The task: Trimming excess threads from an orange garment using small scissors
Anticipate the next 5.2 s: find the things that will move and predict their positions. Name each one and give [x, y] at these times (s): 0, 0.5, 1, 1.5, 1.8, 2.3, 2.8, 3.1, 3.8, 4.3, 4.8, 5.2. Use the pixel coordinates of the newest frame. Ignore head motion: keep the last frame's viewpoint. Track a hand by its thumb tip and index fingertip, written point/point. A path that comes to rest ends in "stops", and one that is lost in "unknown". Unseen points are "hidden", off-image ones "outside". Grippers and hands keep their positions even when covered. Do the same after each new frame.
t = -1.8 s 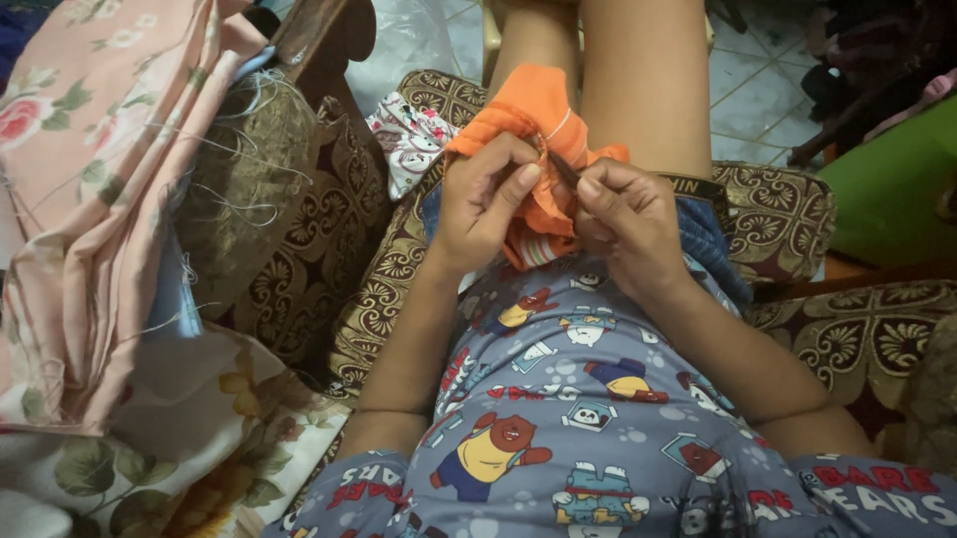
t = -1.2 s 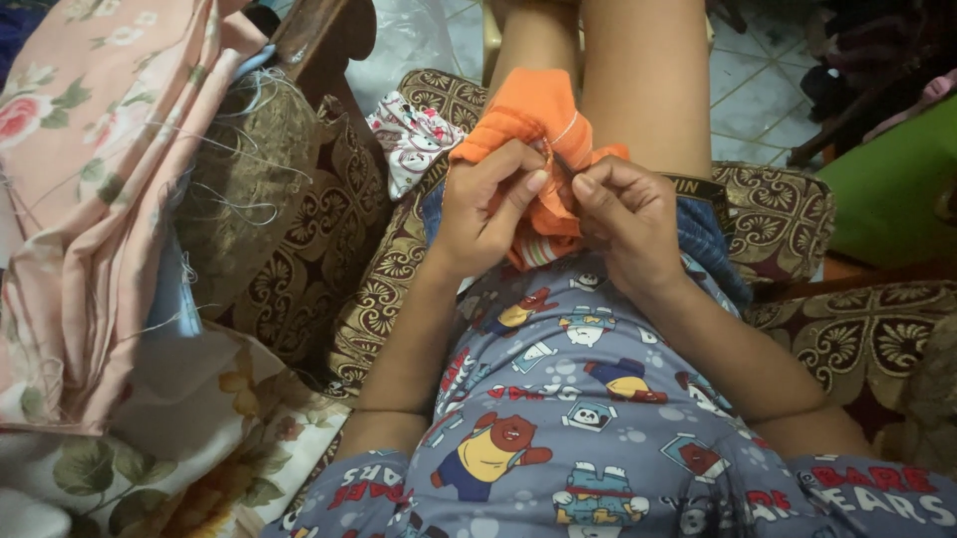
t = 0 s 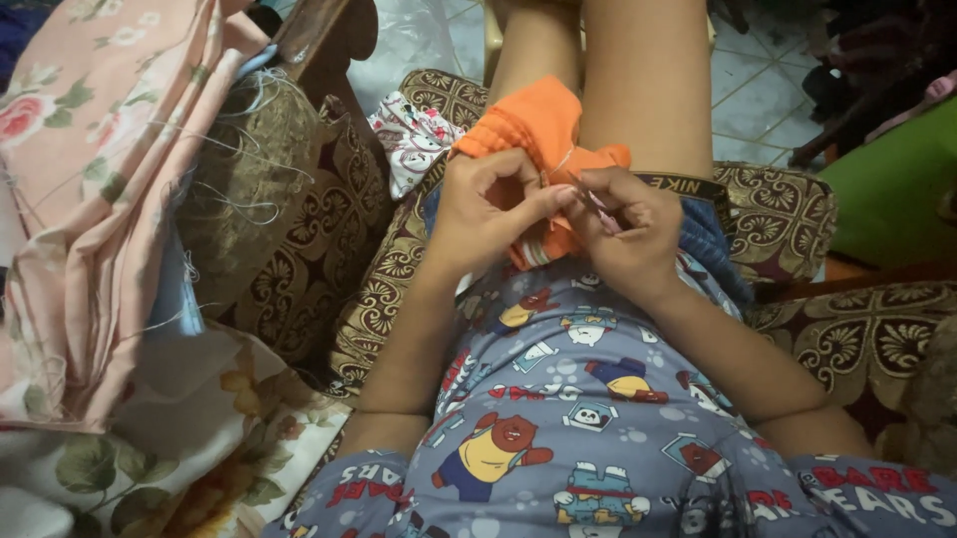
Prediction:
small pink-handled thread snips: [597, 208] [624, 170] [627, 185] [589, 212] [565, 178] [615, 174] [626, 187] [647, 161] [575, 177] [570, 175] [565, 182] [566, 182]
left hand: [571, 191]/[539, 205] [563, 190]/[562, 193] [551, 163]/[545, 174] [541, 173]/[539, 173] [533, 160]/[535, 165] [551, 180]/[507, 190] [554, 187]/[551, 198] [549, 170]/[553, 177] [537, 162]/[545, 174] [543, 167]/[548, 175] [526, 157]/[539, 169] [523, 154]/[539, 167]
right hand: [568, 193]/[579, 186] [577, 177]/[579, 179] [560, 205]/[585, 150] [542, 229]/[551, 189] [593, 173]/[552, 171] [569, 192]/[583, 157] [592, 177]/[598, 178] [589, 179]/[608, 157] [587, 178]/[567, 193] [588, 175]/[591, 223] [578, 170]/[593, 215] [580, 175]/[582, 208]

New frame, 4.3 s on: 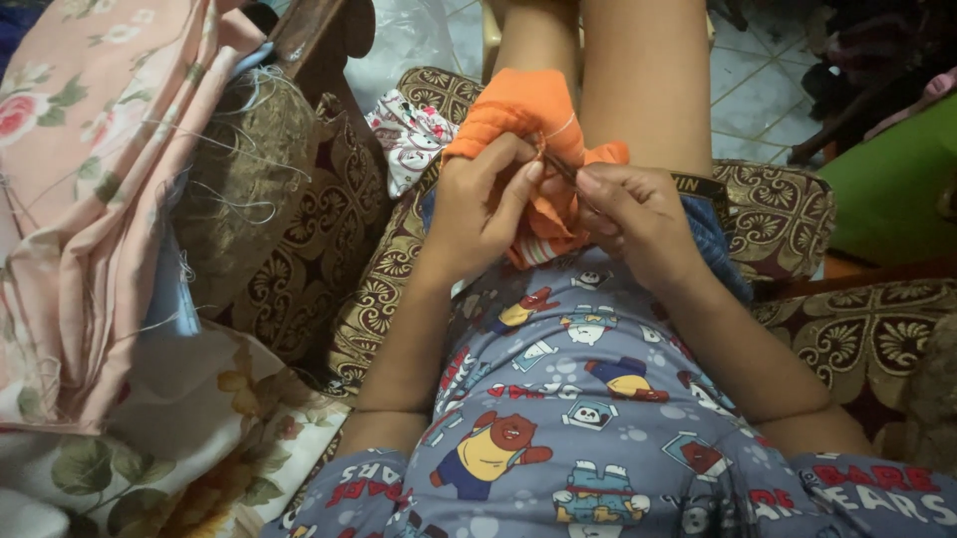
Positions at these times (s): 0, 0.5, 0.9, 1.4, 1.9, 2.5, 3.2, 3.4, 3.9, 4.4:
small pink-handled thread snips: [568, 173] [563, 181] [564, 181] [562, 171] [565, 164] [570, 166] [566, 164] [566, 163] [623, 169] [622, 190]
left hand: [540, 166]/[545, 174] [523, 156]/[537, 168] [520, 152]/[537, 166] [532, 163]/[543, 169] [544, 166]/[551, 172] [537, 161]/[545, 172] [544, 166]/[552, 179] [545, 168]/[554, 179] [559, 187]/[565, 201] [584, 186]/[545, 201]
right hand: [586, 173]/[589, 222] [576, 169]/[591, 214] [578, 174]/[580, 207] [576, 174]/[567, 204] [575, 167]/[562, 197] [590, 165]/[568, 195] [579, 169]/[565, 202] [577, 168]/[565, 200] [581, 184]/[596, 164] [561, 181]/[577, 179]

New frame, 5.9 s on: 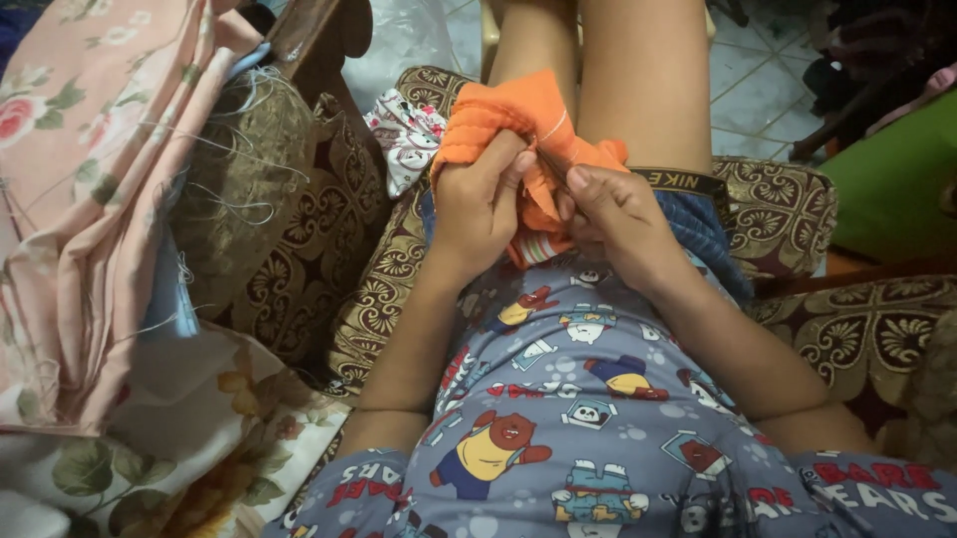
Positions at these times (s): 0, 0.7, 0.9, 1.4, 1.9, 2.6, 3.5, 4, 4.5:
left hand: [525, 157]/[533, 165] [537, 166]/[542, 171] [532, 160]/[539, 180] [540, 161]/[547, 167] [534, 164]/[544, 184] [534, 161]/[541, 181] [541, 169]/[549, 187] [535, 167]/[543, 192] [533, 164]/[539, 189]
right hand: [575, 170]/[564, 220] [571, 165]/[568, 214] [572, 169]/[567, 214] [579, 170]/[568, 214] [579, 163]/[575, 210] [585, 168]/[572, 213] [585, 166]/[587, 214] [579, 168]/[587, 216] [579, 166]/[576, 214]

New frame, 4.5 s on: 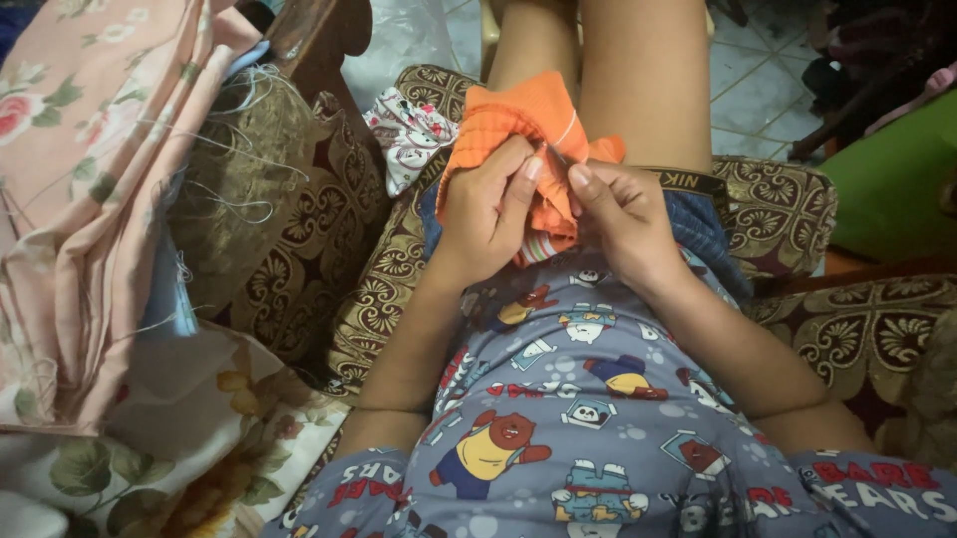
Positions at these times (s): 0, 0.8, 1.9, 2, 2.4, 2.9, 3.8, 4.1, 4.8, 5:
small pink-handled thread snips: [565, 166] [559, 168] [586, 188] [617, 184] [613, 202] [606, 211] [610, 186] [578, 175] stops
left hand: [533, 162]/[539, 187] [517, 159]/[522, 182] [523, 156]/[523, 181] [533, 165]/[530, 191] [573, 187]/[542, 208] [556, 181]/[544, 201] [527, 162]/[533, 179] [539, 171]/[540, 193] [539, 169]/[544, 191] [545, 171]/[551, 192]
right hand: [579, 164]/[576, 212] [577, 168]/[570, 217] [580, 189]/[581, 204] [571, 201]/[592, 181] [565, 189]/[585, 204] [576, 186]/[583, 191] [631, 171]/[601, 209] [598, 177]/[579, 223] [593, 173]/[583, 223] [591, 170]/[587, 223]

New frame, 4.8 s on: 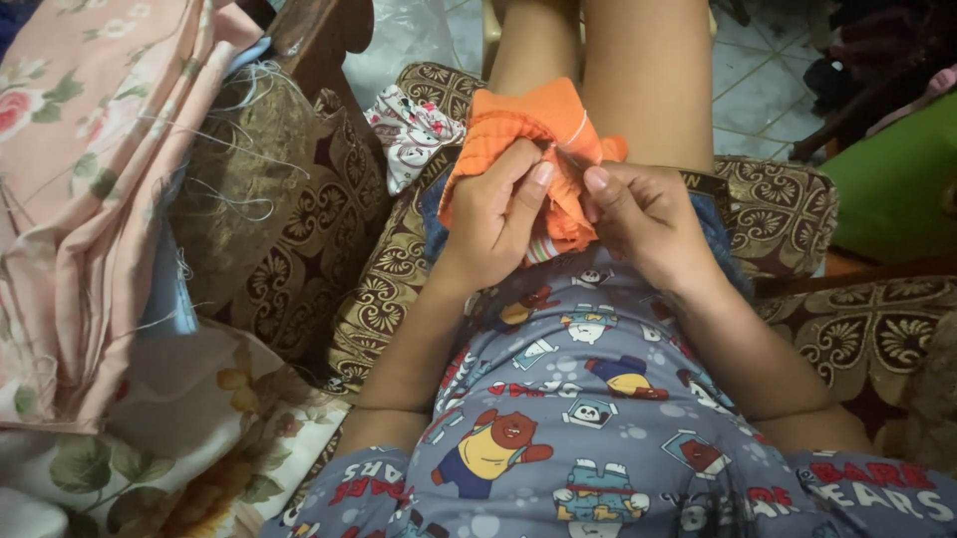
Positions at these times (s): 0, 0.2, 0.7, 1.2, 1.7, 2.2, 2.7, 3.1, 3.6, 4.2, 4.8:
small pink-handled thread snips: [579, 169] [580, 167] [588, 173] [622, 201] [611, 215] [603, 197] [646, 163] [583, 177] [578, 178] [574, 171] [567, 173]
left hand: [543, 167]/[548, 189] [548, 170]/[554, 191] [542, 170]/[542, 196] [559, 184]/[526, 186] [544, 184]/[535, 190] [567, 197]/[550, 199] [560, 170]/[555, 179] [539, 156]/[540, 172] stops
right hand: [596, 172]/[586, 222] [595, 168]/[590, 222] [600, 175]/[594, 208] [576, 191]/[596, 193] [572, 197]/[588, 194] [571, 183]/[582, 194] [588, 179]/[612, 146] [608, 167]/[586, 208] [594, 172]/[590, 218] [588, 169]/[576, 207] [585, 173]/[583, 222]

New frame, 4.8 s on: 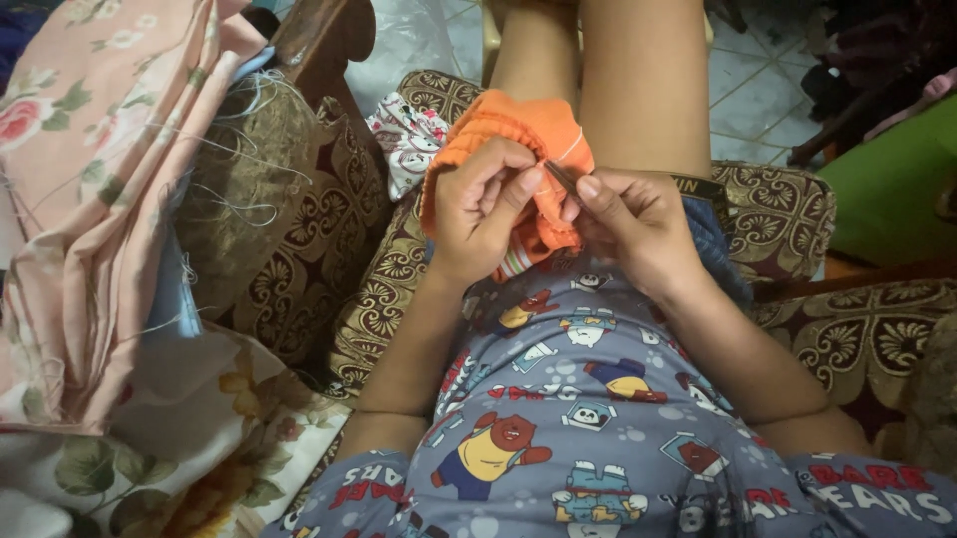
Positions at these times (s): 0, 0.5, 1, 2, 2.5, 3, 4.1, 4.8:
small pink-handled thread snips: [565, 179] [564, 174] [571, 178] [573, 173] [569, 169] [612, 197] [601, 197] [626, 172]
left hand: [539, 168]/[539, 182] [540, 165]/[541, 182] [537, 166]/[537, 181] [545, 167]/[544, 183] [543, 168]/[541, 185] [548, 177]/[544, 190] [552, 198]/[549, 194] [554, 172]/[545, 176]
right hand: [582, 179]/[581, 228] [577, 174]/[569, 212] [592, 178]/[587, 224] [586, 174]/[576, 206] [583, 169]/[569, 204] [597, 188]/[603, 197] [574, 186]/[579, 194] [587, 175]/[611, 154]

